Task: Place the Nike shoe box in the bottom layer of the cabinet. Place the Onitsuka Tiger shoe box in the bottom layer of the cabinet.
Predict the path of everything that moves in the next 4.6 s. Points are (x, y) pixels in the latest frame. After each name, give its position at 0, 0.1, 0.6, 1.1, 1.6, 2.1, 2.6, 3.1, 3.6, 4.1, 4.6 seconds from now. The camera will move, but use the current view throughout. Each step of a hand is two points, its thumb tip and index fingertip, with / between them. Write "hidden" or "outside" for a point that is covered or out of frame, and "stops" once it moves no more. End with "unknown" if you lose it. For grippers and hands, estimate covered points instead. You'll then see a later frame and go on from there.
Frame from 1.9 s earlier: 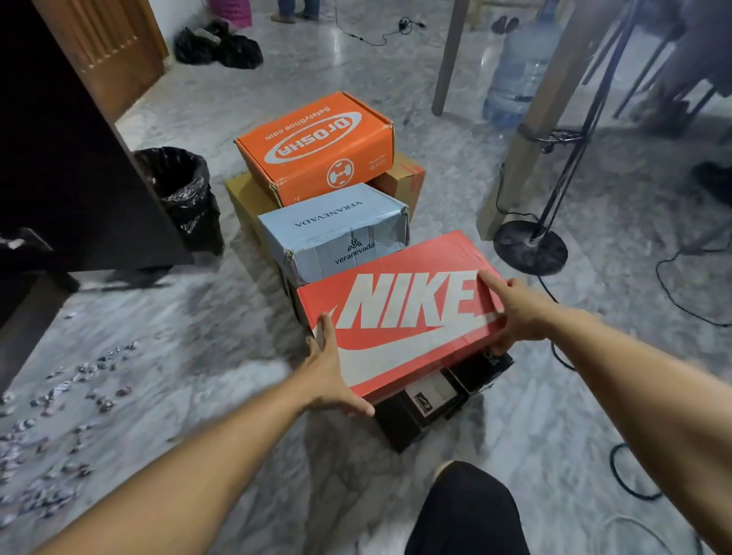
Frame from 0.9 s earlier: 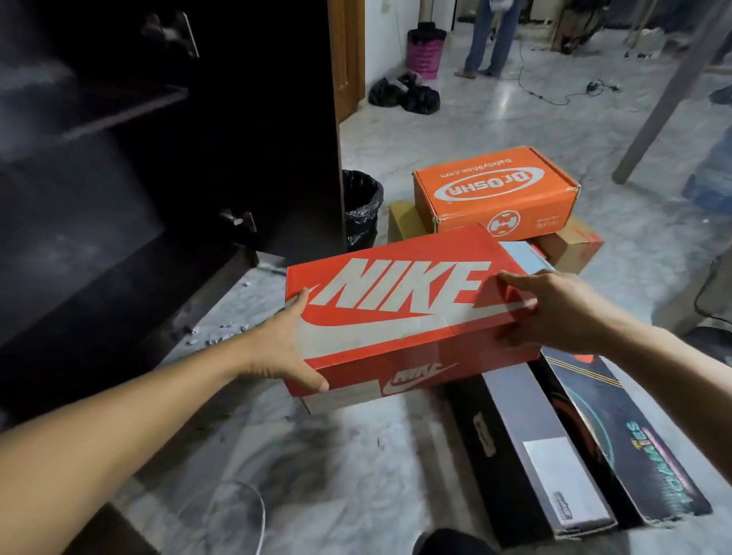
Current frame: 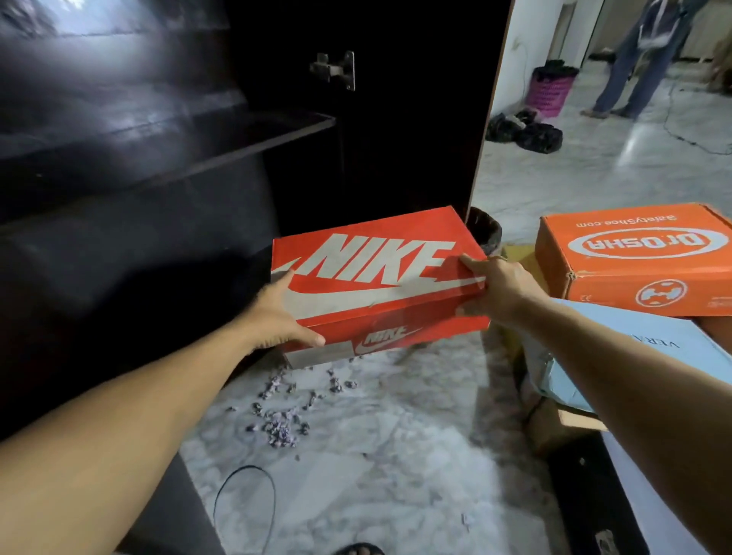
red Nike shoe box: (377, 284) (358, 281) (291, 277) (273, 269) (263, 250) (269, 258) stops
black Onitsuka Tiger shoe box: (623, 498) (623, 498) (623, 498) (623, 498) (623, 498) (623, 498) (623, 498) (623, 498) (623, 498) outside outside
left hand: (319, 345)/(304, 277) (314, 342)/(292, 280) (265, 321)/(230, 284) (256, 302)/(221, 280) (247, 276)/(238, 258) (271, 284)/(262, 259) (374, 290)/(364, 266) (583, 427)/(579, 380) outside/(665, 533) (598, 493)/(645, 459) (584, 506)/(601, 459)
right hand: (455, 311)/(462, 250) (432, 304)/(437, 249) (348, 280)/(344, 252) (322, 265)/(315, 247) (311, 249)/(303, 229) (316, 253)/(313, 238) (407, 265)/(408, 251) (663, 406)/(663, 373) outside outside outside

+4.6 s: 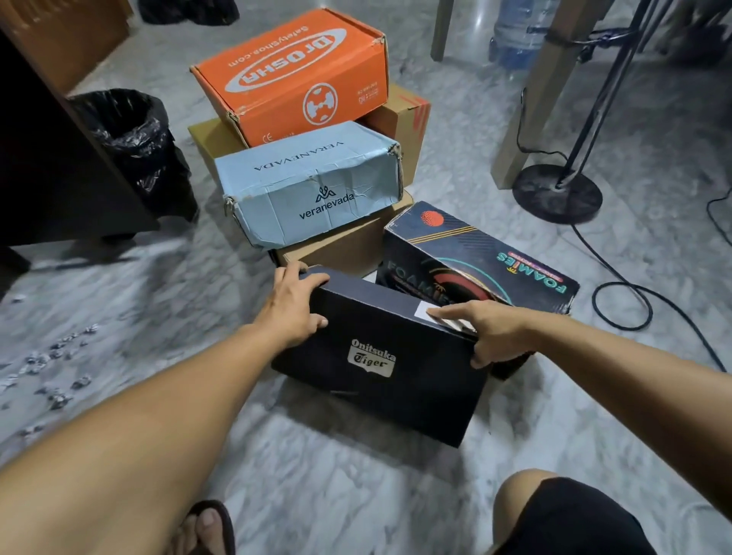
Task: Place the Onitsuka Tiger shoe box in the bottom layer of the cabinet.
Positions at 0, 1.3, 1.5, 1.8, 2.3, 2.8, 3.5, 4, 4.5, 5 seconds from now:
black Onitsuka Tiger shoe box: (377, 352) (239, 310) (110, 298) outside outside outside outside outside outside outside
left hand: (327, 318)/(325, 273) (162, 396)/(136, 283) (22, 410)/outside outside outside outside outside outside outside (226, 230)/(211, 209)
right hand: (476, 361)/(430, 311) (347, 347)/(334, 249) (247, 312)/(234, 238) (74, 271)/(55, 225) outside outside outside outside outside (276, 174)/(278, 148)

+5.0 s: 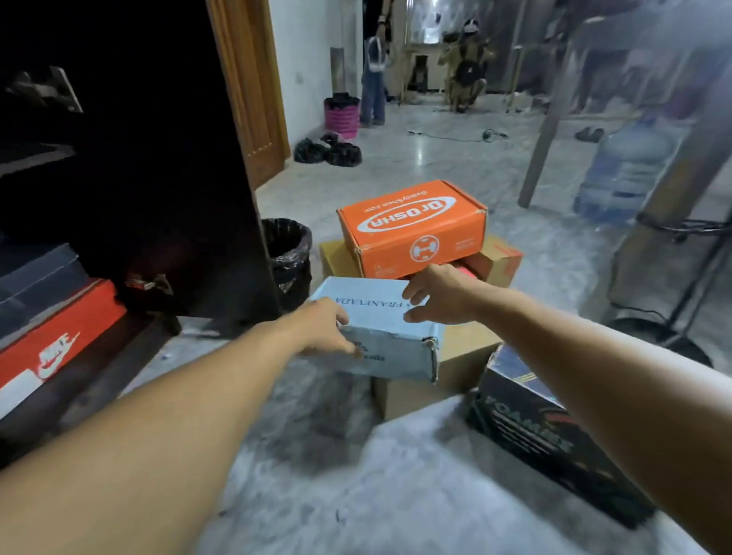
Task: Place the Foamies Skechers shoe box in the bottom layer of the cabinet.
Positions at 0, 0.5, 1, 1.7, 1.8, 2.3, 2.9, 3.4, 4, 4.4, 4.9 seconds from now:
colorful black Foamies Skechers shoe box: (555, 441) (555, 441) (569, 420) (558, 454) (559, 457) (561, 461) (580, 325) (382, 271) (135, 296) (27, 296) outside
left hand: (363, 354)/(350, 334) (525, 417)/(513, 397) (496, 402)/(489, 373) (520, 455)/(487, 393) (522, 487)/(484, 389) (500, 487)/(488, 394) (507, 357)/(495, 266) (310, 317)/(290, 232) (45, 360)/(5, 284) outside outside
right hand: (405, 318)/(405, 296) (604, 431)/(635, 435) (652, 479)/(678, 429) (633, 481)/(653, 459) (613, 501)/(648, 458) (640, 550)/(636, 456) (694, 398)/(706, 353) (466, 301)/(445, 248) (210, 286)/(191, 235) (100, 282)/(80, 240) (9, 242)/outside

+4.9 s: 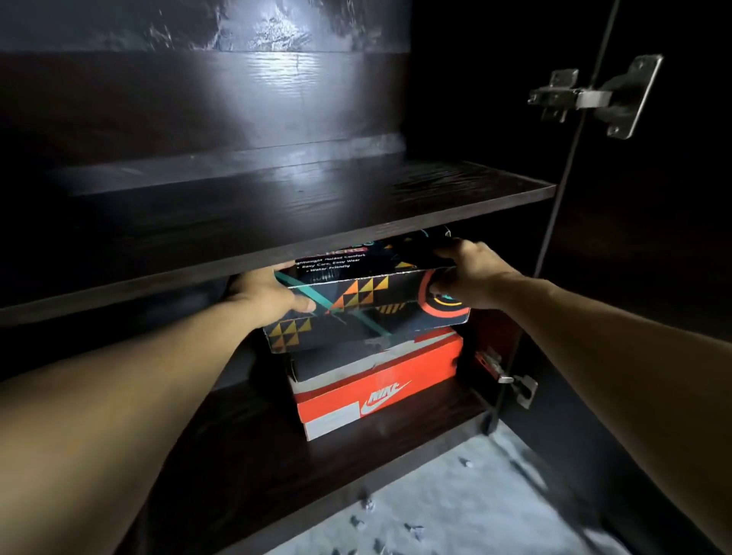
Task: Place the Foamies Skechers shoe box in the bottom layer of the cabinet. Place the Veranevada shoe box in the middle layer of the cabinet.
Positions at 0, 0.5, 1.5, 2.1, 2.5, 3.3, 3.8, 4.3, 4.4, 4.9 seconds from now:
light blue Veranevada shoe box: hidden hidden hidden hidden hidden hidden hidden (431, 152) (418, 149) (408, 139)
left hand: (317, 308)/(296, 264) (320, 283)/(296, 271) outside/(520, 474) unknown
right hand: (429, 289)/(427, 252) (429, 251)/(423, 238) (657, 485)/(638, 399) unknown

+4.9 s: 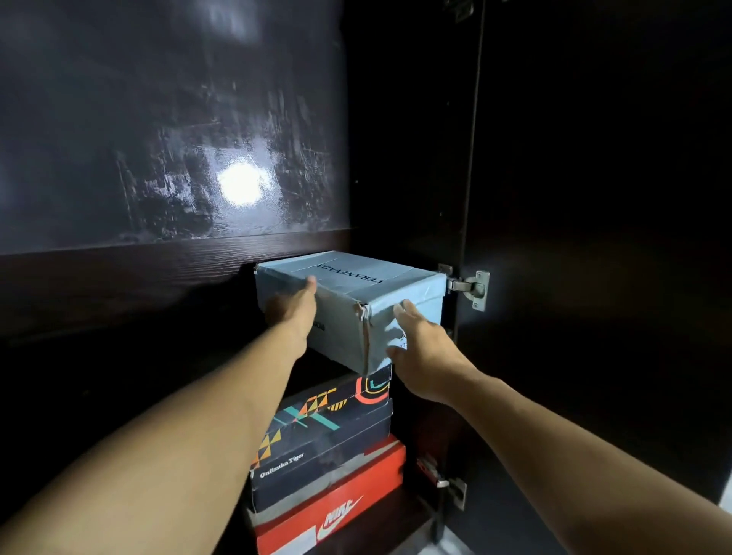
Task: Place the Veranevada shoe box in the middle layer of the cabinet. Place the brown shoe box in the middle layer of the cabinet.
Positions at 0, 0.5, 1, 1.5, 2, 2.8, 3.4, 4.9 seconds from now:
light blue Veranevada shoe box: (352, 307) (364, 299) (387, 319) stops
plain brown shoe box: hidden hidden hidden hidden hidden hidden outside (372, 256)
left hand: (313, 276)/(297, 295) (338, 270)/(322, 286) (480, 325)/(477, 338) outside unknown
right hand: (391, 346)/(391, 308) (408, 351)/(380, 300) (615, 431)/(587, 400) outside unknown

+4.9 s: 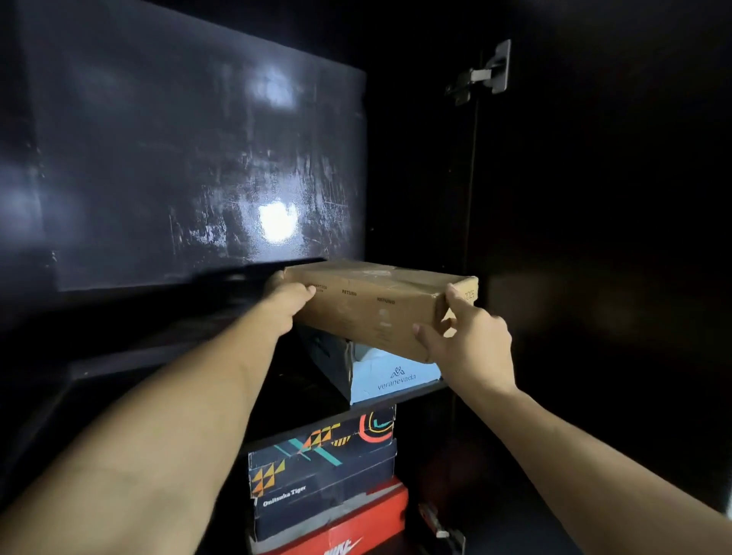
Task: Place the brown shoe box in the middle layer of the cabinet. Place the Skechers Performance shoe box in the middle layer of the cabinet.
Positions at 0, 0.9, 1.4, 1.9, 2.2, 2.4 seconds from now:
left hand: (320, 289)/(304, 277) (383, 286)/(370, 265) (437, 305)/(441, 297) outside outside outside
right hand: (415, 325)/(446, 285) (432, 294)/(417, 276) (484, 326)/(478, 299) outside outside unknown

